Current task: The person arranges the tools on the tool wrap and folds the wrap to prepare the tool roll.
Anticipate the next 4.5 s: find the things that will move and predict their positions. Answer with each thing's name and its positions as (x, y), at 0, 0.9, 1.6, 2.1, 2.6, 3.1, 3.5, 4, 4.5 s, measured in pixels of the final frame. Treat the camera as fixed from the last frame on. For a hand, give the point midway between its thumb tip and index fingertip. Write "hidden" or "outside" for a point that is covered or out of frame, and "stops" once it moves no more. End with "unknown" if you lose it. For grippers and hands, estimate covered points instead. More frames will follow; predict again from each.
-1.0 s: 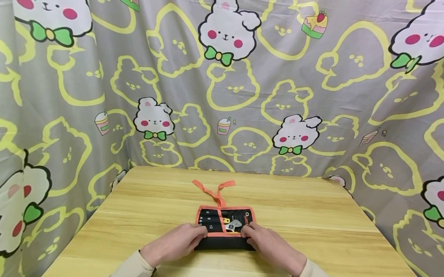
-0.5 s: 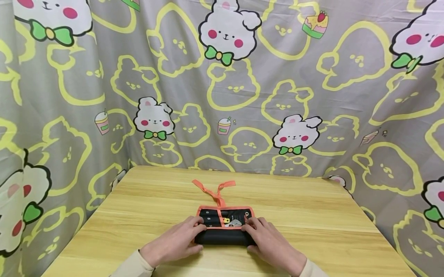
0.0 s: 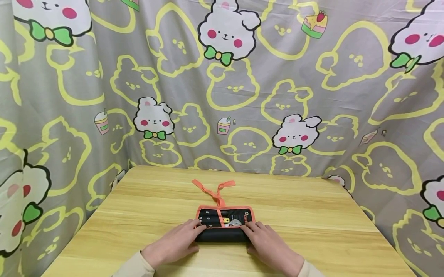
black tool roll with orange trim and ties: (225, 225) (226, 233) (226, 236) (228, 239) (228, 241) (229, 238) stops
right hand: (244, 239) (247, 247) (244, 247) (251, 241) (248, 235) (250, 232) (252, 231) (246, 238) (246, 242)

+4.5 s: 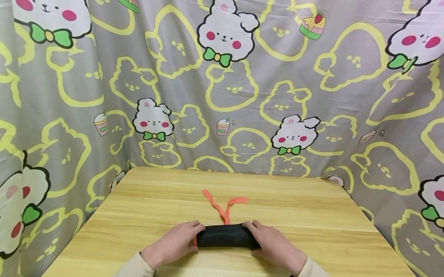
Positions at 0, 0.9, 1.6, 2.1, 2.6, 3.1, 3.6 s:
black tool roll with orange trim and ties: (226, 236) (227, 240) (229, 245) (230, 243) (231, 239) (230, 234) (230, 232)
left hand: (202, 244) (206, 241) (207, 248) (207, 245) (208, 239) (209, 238) (209, 235)

